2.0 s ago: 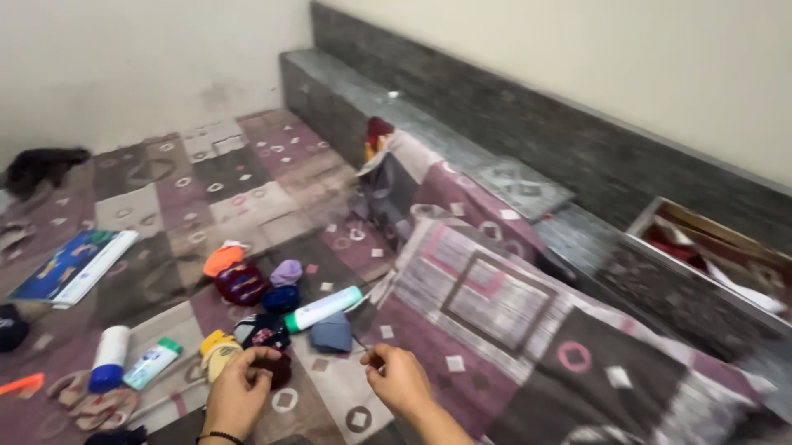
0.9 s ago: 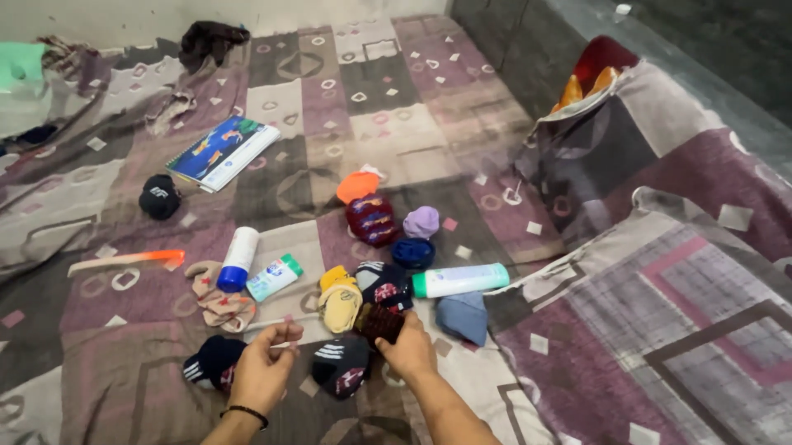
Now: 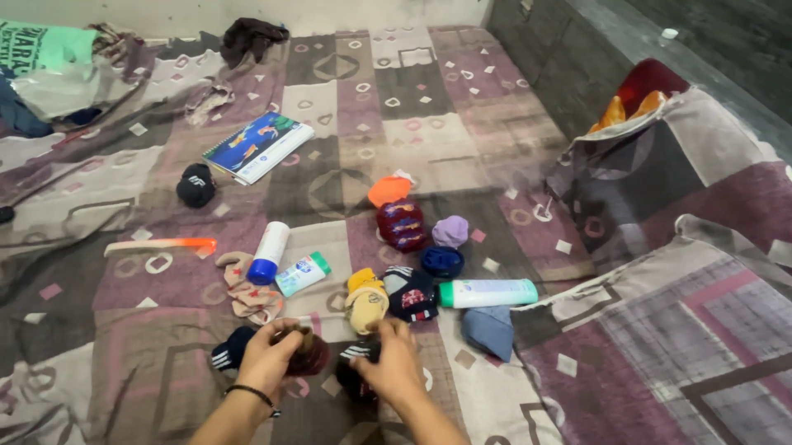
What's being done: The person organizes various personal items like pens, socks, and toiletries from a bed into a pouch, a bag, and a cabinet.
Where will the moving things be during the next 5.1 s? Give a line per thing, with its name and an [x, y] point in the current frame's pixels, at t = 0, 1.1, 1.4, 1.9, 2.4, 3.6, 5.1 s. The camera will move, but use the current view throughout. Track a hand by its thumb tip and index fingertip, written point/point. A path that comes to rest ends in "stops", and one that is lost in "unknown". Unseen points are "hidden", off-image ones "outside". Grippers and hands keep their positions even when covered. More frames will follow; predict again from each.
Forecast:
brown rolled socks: [303, 352] [272, 383] [259, 374] [296, 349] outside hidden hidden
charcoal rolled socks with white stripes: [359, 367] [347, 335] [343, 343] [395, 355] outside outside hidden
navy rolled socks with white stripes: [233, 350] [271, 341] [255, 331] [277, 315] outside hidden hidden
yellow rolled socks: [366, 300] [364, 292] [357, 295] [415, 276] [684, 373] outside hidden
left hand: [299, 333]/[298, 323] [276, 372]/[262, 337] [267, 357]/[244, 323] [303, 311]/[273, 267] [492, 382]/[460, 314] outside unknown
right hand: [357, 364]/[365, 327] [343, 337]/[389, 294] [351, 340]/[371, 310] [406, 337]/[430, 309] outside/[708, 443] unknown

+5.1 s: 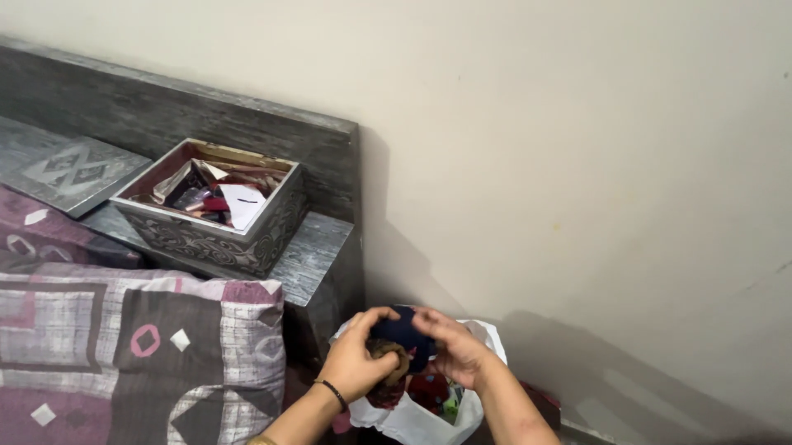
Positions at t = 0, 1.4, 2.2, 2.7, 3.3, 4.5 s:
brown rolled socks: [387, 365] [428, 369] [417, 371] hidden hidden hidden
white plastic bag: [431, 389] [438, 403] [440, 396] [438, 398] [419, 391] [413, 394]
maroon sock: [340, 423] [340, 423] [340, 423] [340, 423] [354, 427] [345, 392]
left hand: [393, 357]/[393, 317] [365, 396]/[352, 355] [402, 321]/[404, 304] [383, 322]/[390, 302] [365, 330]/[373, 306] [331, 351]/[341, 322]
right hand: [427, 305]/[403, 311] [441, 364]/[444, 356] [437, 349]/[445, 348] [403, 415]/[398, 425] [371, 423]/[373, 421] [343, 393]/[356, 395]

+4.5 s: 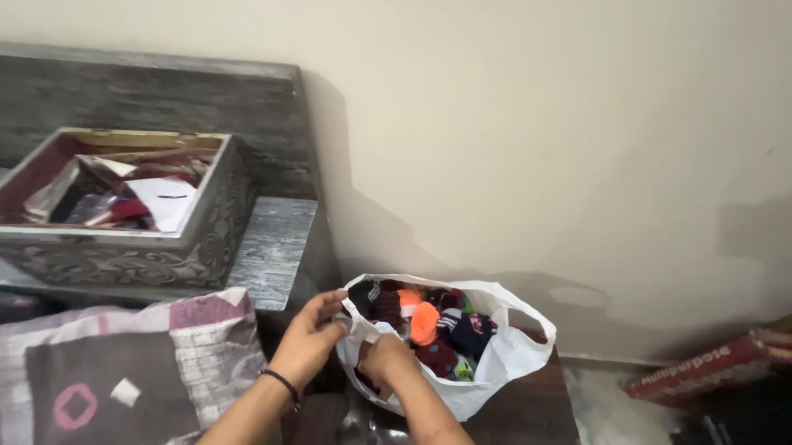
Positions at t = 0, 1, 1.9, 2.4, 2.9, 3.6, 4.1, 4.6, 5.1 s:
white plastic bag: [442, 346] [350, 443] stops
left hand: [342, 327]/[344, 296] outside outside outside outside outside outside outside outside
right hand: [361, 368]/[374, 367] [108, 424]/[114, 391] outside outside outside outside outside outside outside

